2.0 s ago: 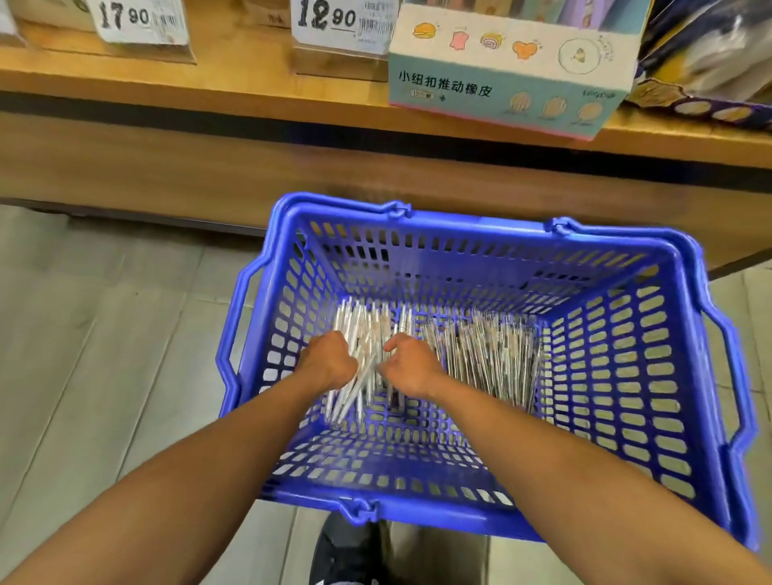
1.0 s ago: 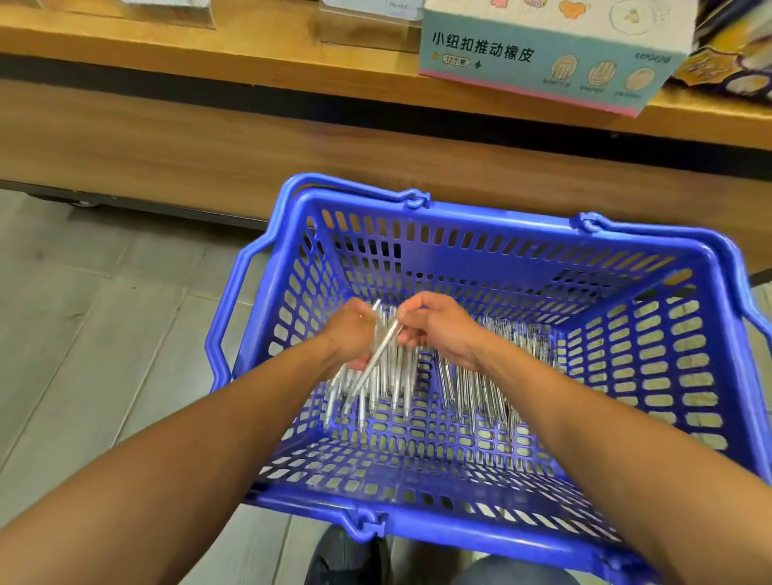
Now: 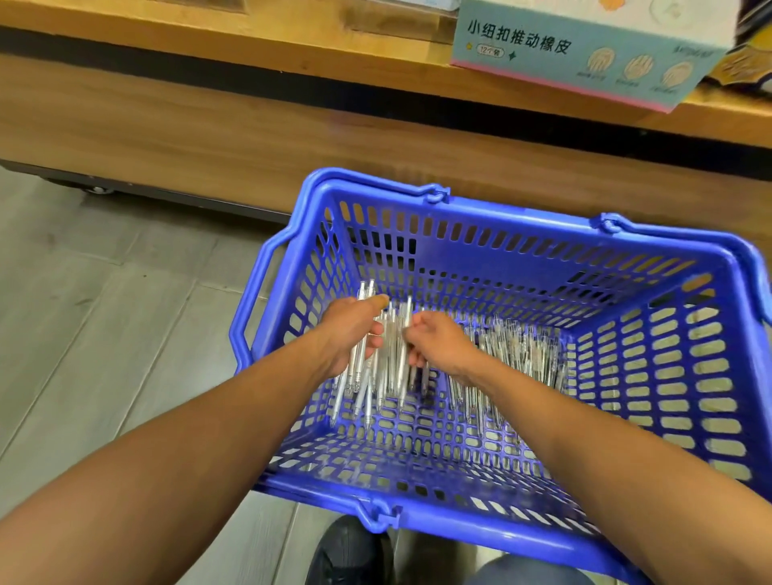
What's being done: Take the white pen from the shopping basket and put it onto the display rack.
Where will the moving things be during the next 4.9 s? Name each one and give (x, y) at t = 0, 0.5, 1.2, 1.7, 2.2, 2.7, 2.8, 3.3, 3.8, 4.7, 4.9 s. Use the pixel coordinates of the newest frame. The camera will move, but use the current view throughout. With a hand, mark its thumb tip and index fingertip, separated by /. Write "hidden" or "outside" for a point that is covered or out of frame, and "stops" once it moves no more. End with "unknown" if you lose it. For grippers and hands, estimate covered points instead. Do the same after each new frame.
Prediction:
white pen: hidden hidden hidden (419, 345) (390, 340) hidden hidden hidden hidden hidden hidden
white pen: hidden hidden hidden hidden hidden (406, 365) (406, 365) (398, 347) hidden hidden hidden
left hand: (385, 296)/(374, 307) (388, 305)/(377, 305) (408, 304)/(390, 318) (397, 315)/(382, 321) (408, 296)/(383, 316) (394, 314)/(365, 314) (391, 315)/(357, 312) (405, 298)/(385, 318) (394, 307)/(378, 316) (380, 309)/(368, 310) (381, 309)/(365, 310)
right hand: (405, 333)/(403, 338) (421, 315)/(420, 316) (386, 347)/(391, 330) (419, 344)/(435, 323) (385, 335)/(390, 323) (413, 352)/(417, 357) (404, 348)/(414, 354) (393, 328)/(391, 323) (418, 345)/(436, 318) (393, 330)/(393, 330) (392, 347)/(398, 334)

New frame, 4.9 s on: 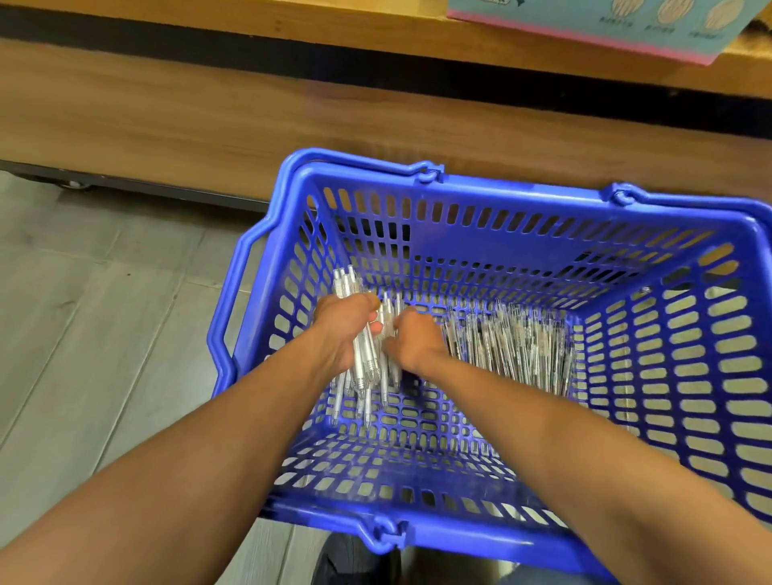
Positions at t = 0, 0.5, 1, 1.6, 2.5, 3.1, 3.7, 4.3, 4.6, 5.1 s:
bunch of white pens: (357, 328) (359, 330) (358, 330) (359, 328) (368, 329) (367, 334) (367, 325) (360, 325) (342, 338) hidden
white pen: hidden hidden hidden (408, 344) (386, 337) hidden hidden hidden hidden hidden
white pen: hidden hidden hidden hidden hidden hidden hidden (399, 335) (463, 357) hidden
left hand: (378, 302)/(361, 303) (380, 307)/(363, 308) (382, 307)/(358, 308) (385, 307)/(353, 308) (396, 300)/(347, 302) (388, 318)/(342, 304) (395, 303)/(338, 289) (384, 309)/(333, 292) (383, 321)/(331, 303) unknown
right hand: (391, 341)/(398, 327) (400, 346)/(406, 350) (390, 326)/(398, 344) (408, 311)/(410, 322) (388, 322)/(385, 323) (386, 330)/(385, 332) (399, 305)/(393, 304) (394, 335)/(400, 346) (457, 324)/(454, 328) unknown

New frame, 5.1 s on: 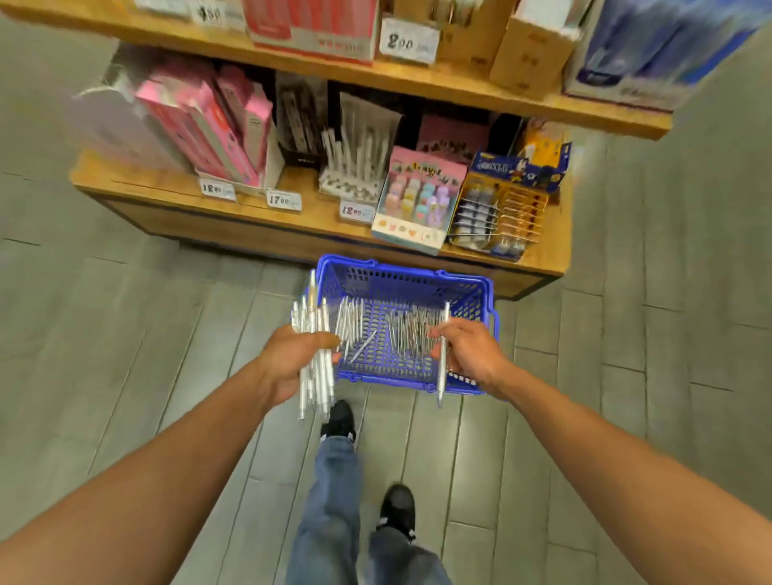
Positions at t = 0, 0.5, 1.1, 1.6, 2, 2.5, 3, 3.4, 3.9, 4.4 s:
bunch of white pens: (314, 353) (103, 322) outside outside outside outside outside outside outside outside
white pen: (444, 351) (374, 282) outside outside outside outside outside outside outside hidden
left hand: (338, 347)/(339, 337) (150, 294)/(154, 290) outside outside outside outside outside outside outside outside
right hand: (440, 333)/(428, 340) (362, 216)/(362, 239) outside outside outside outside outside outside outside outside

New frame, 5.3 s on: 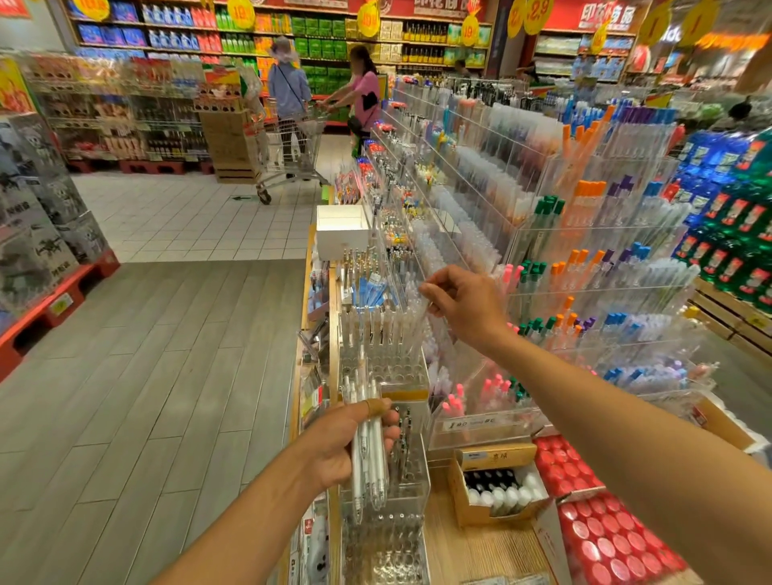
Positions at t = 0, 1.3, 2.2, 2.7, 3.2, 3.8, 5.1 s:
bunch of white pens: (368, 444) (382, 445) (378, 458) (369, 453) (370, 445) (373, 444) (358, 444)
white pen: hidden (386, 398) (410, 313) (398, 329) (396, 331) hidden hidden
white pen: hidden hidden hidden hidden hidden (391, 423) (389, 323)
left hand: (396, 410)/(398, 414) (420, 415)/(407, 411) (409, 422)/(408, 427) (396, 413)/(397, 420) (397, 405)/(399, 411) (396, 398)/(412, 410) (373, 400)/(383, 413)
right hand: (421, 287)/(426, 289) (379, 348)/(391, 361) (412, 279)/(412, 280) (399, 304)/(399, 301) (395, 323)/(393, 309) (381, 365)/(390, 381) (392, 295)/(399, 295)

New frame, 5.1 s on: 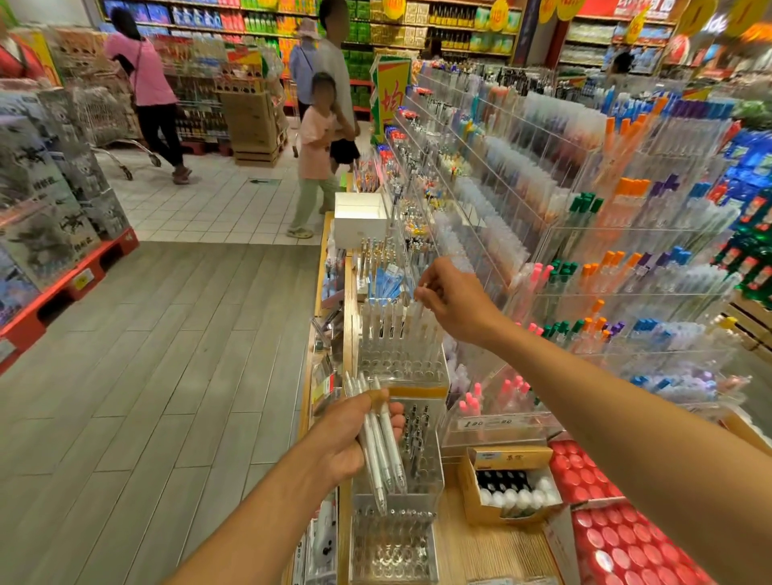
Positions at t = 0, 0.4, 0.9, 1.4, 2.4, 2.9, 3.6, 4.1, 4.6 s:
bunch of white pens: (376, 439) (375, 437) (380, 432) (374, 444) (363, 446) (368, 438) (379, 434) (363, 443) (358, 437)
white pen: hidden hidden (392, 420) (415, 305) (398, 330) hidden hidden hidden hidden
white pen: hidden hidden hidden hidden hidden hidden (386, 423) (398, 305) (388, 334)
left hand: (392, 396)/(403, 410) (398, 390)/(400, 405) (403, 385)/(407, 399) (387, 400)/(391, 405) (382, 410)/(392, 416) (387, 396)/(392, 406) (397, 383)/(412, 390) (382, 400)/(390, 403) (375, 393)/(387, 407)
right hand: (416, 289)/(424, 289) (407, 319)/(408, 315) (388, 372)/(399, 383) (420, 271)/(419, 271) (400, 303)/(400, 297) (397, 319)/(393, 302) (403, 372)/(392, 368) (399, 274)/(398, 273) (381, 314)/(385, 310)

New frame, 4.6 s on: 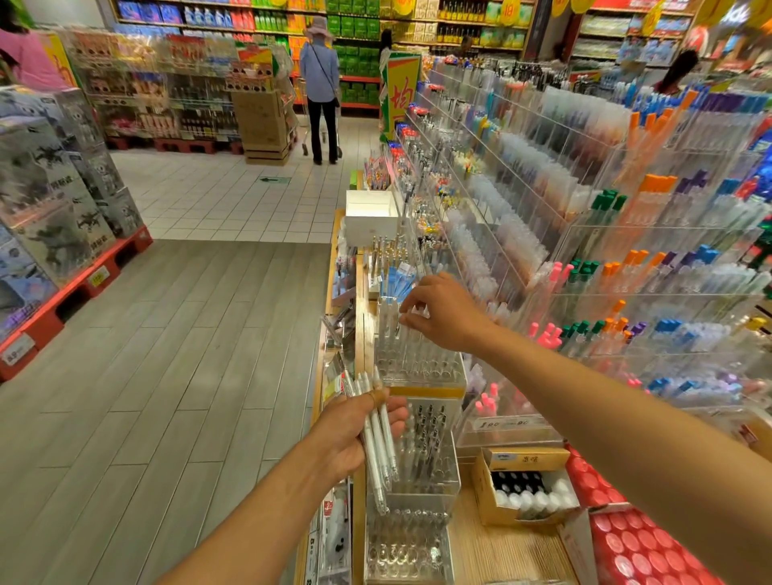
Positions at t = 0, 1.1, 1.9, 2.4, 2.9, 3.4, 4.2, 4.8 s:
bunch of white pens: (375, 437) (373, 446) (361, 433) (362, 422) (373, 443) (366, 443) (368, 428) (407, 434)
white pen: hidden (405, 312) (388, 332) hidden hidden hidden hidden hidden
white pen: hidden hidden (376, 424) (374, 400) (390, 308) (384, 318) hidden hidden
left hand: (391, 393)/(404, 407) (382, 404)/(389, 407) (383, 391)/(395, 399) (381, 369)/(393, 376) (374, 399)/(379, 398) (370, 391)/(385, 395) (375, 374)/(390, 377) (415, 384)/(429, 387)
right hand: (397, 313)/(401, 309) (416, 269)/(410, 274) (397, 307)/(389, 310) (382, 333)/(387, 331) (398, 271)/(398, 272) (385, 283)/(384, 280) (381, 336)/(382, 335) (438, 342)/(434, 355)

